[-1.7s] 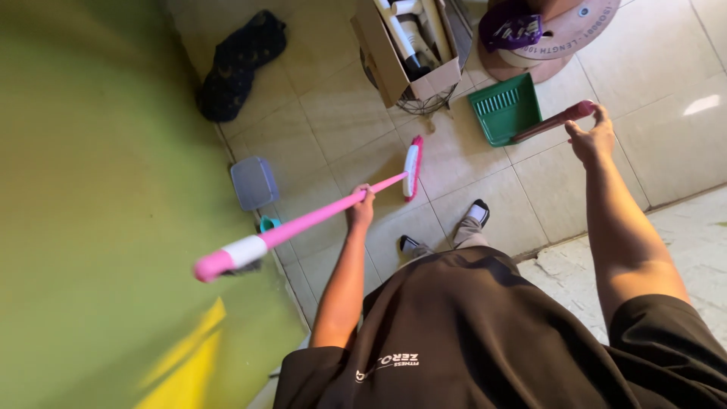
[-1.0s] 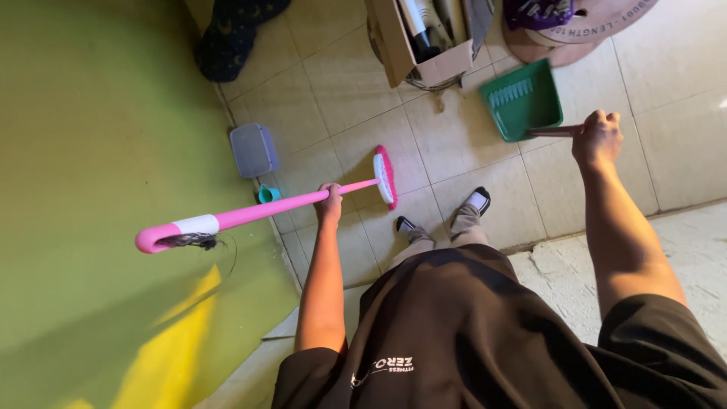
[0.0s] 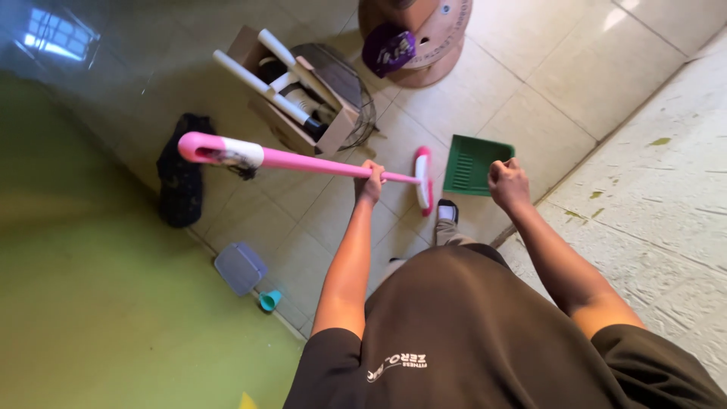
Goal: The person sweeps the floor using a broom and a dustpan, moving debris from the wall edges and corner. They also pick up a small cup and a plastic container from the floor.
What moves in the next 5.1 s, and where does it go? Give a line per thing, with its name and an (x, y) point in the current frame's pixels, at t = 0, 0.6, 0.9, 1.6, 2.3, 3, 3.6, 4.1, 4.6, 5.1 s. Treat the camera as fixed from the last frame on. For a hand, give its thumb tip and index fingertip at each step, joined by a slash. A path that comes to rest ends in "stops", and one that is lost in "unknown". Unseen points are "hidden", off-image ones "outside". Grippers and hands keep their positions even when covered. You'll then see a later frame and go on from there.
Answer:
pink broom: (359, 172) (394, 121) (420, 78) outside outside (512, 31) (484, 9) outside outside outside
green dustpan with red handle: (483, 167) (532, 164) (555, 164) (584, 103) (588, 111) (579, 104) (556, 109) (628, 91) (625, 99) (616, 102)
left hand: (380, 167)/(380, 172) (418, 112)/(419, 111) (446, 58)/(444, 71) outside outside (548, 40)/(542, 52) (524, 8)/(507, 20) outside outside/(523, 5) (543, 9)/(532, 12)
right hand: (492, 175)/(493, 175) (588, 189)/(594, 186) (591, 171)/(605, 171) (627, 126)/(636, 122) (627, 120)/(642, 116) (600, 137)/(622, 134) (610, 133)/(634, 133) (638, 128)/(658, 127) (637, 129)/(673, 135) (622, 151)/(666, 169)

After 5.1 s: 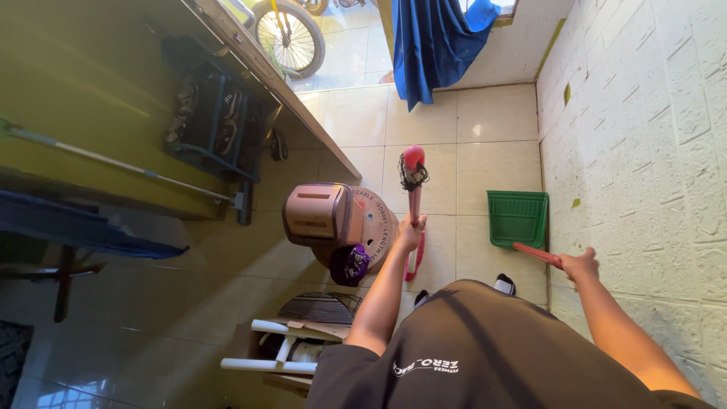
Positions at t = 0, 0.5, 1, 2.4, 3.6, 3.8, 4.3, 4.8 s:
pink broom: (415, 214) (431, 215) (443, 225) (517, 378) outside (525, 384) (520, 257) (511, 229)
green dustpan with red handle: (519, 225) (526, 267) stops
left hand: (427, 214)/(422, 216) (436, 225)/(429, 220) (447, 233)/(438, 231) (437, 354)/(428, 332) (415, 355)/(415, 344) (462, 334)/(462, 315) (507, 251)/(503, 243) (509, 241)/(504, 225)
right hand: (554, 254)/(594, 243) (539, 235)/(570, 215) (546, 295)/(579, 286) (561, 379)/(562, 393) outside (638, 404)/(610, 384) (712, 382)/(633, 342) (633, 291)/(581, 282)

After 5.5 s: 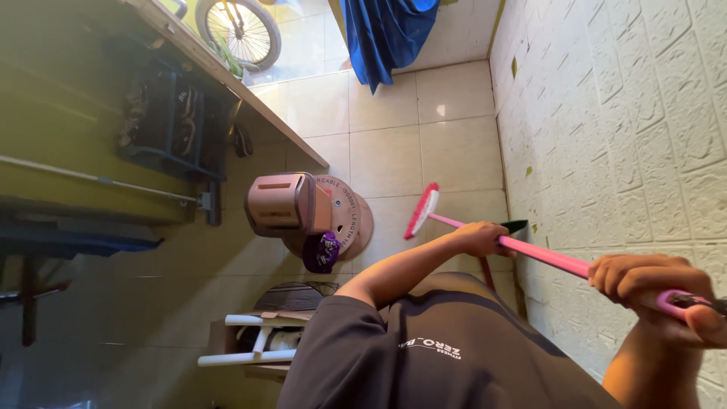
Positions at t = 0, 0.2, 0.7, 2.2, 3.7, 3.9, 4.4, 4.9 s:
pink broom: (505, 241) (494, 232) (457, 147) (471, 181) (353, 267) (345, 282) (357, 307) (365, 316)
left hand: (513, 257)/(500, 246) (494, 241)/(485, 230) (458, 163)/(458, 154) (466, 188)/(465, 178) (368, 275)/(368, 271) (363, 288)/(361, 282) (373, 308)/(372, 304) (379, 313)/(380, 311)
right hand: (693, 310)/(641, 312) (650, 306)/(610, 306) (527, 196)/(522, 198) (539, 213)/(528, 223) (485, 346)/(488, 335) (496, 365)/(499, 356) (505, 367)/(507, 361) (529, 358)/(532, 359)

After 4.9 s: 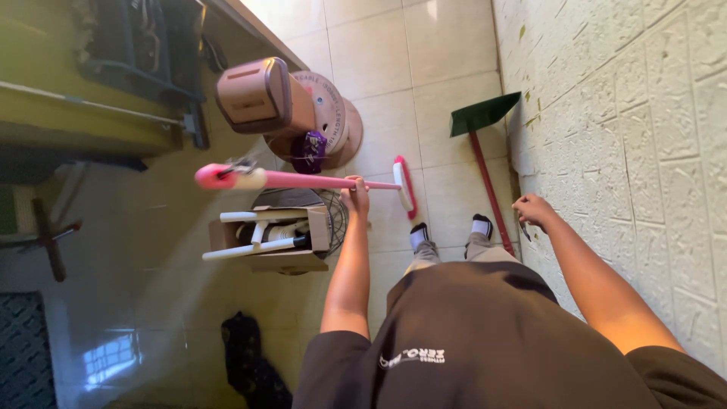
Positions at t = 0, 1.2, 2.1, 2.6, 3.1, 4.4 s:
pink broom: (344, 183) (388, 203) (381, 204) (372, 183) (378, 149) (324, 166)
green dustpan with red handle: (477, 127) (482, 165) (464, 138) (460, 110) (485, 164) (465, 210)
left hand: (358, 178)/(359, 177) (406, 188)/(405, 186) (408, 191)/(406, 189) (402, 176)/(399, 175) (398, 154)/(396, 157) (346, 171)/(344, 166)
right hand: (508, 203)/(511, 205) (485, 202)/(486, 193) (488, 210)/(483, 193) (494, 198)/(488, 186) (503, 172)/(497, 173) (502, 177)/(497, 173)

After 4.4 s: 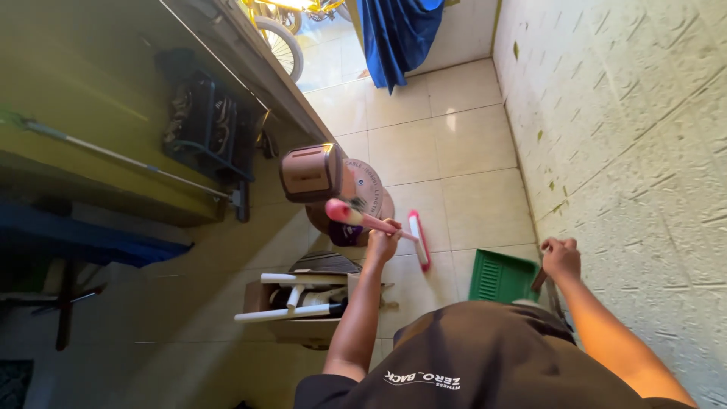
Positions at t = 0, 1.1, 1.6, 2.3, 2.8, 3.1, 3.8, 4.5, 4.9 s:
pink broom: (381, 225) (389, 186) (398, 186) (363, 202) (380, 191) (391, 195) (353, 238) (337, 250) (314, 222)
green dustpan with red handle: (508, 279) (489, 169) (481, 175) (495, 166) (497, 169) (500, 169) (483, 174) (414, 119) (350, 71)
left hand: (400, 230)/(398, 226) (400, 173)/(400, 175) (412, 174)/(416, 182) (373, 194)/(377, 195) (392, 180)/(397, 182) (401, 189)/(406, 188) (361, 228)/(365, 225) (348, 236)/(353, 237) (326, 213)/(327, 219)
right hand: (545, 243)/(540, 239) (512, 158)/(510, 158) (487, 170)/(487, 166) (529, 158)/(529, 157) (512, 165)/(510, 162) (533, 157)/(535, 148) (514, 148)/(520, 138) (455, 91)/(460, 85) (405, 89)/(411, 83)

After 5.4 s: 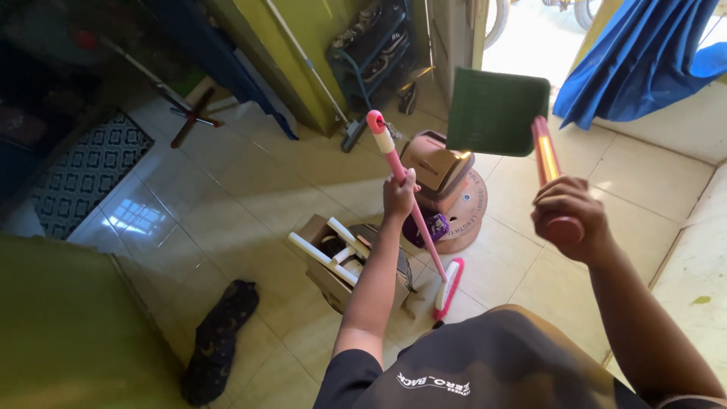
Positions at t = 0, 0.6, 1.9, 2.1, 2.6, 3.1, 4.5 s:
pink broom: (403, 182) (407, 180) (408, 183) (415, 181) (435, 179) (437, 191) outside
green dustpan with red handle: (509, 117) (466, 103) (513, 98) (544, 125) (546, 238) (527, 275) (475, 371)
brown trash bin swing lid: (432, 162) (435, 152) (432, 146) (436, 160) stops
left hand: (412, 168)/(413, 179) (414, 164)/(417, 175) (416, 173)/(419, 182) (426, 175)/(428, 182) (446, 174)/(448, 178) (446, 180)/(448, 187) outside
right hand: (532, 219)/(538, 211) (531, 246)/(524, 233) (615, 149)/(628, 150) (644, 139)/(667, 136) (562, 199)/(564, 189) (545, 248)/(549, 239) (453, 351)/(448, 330)

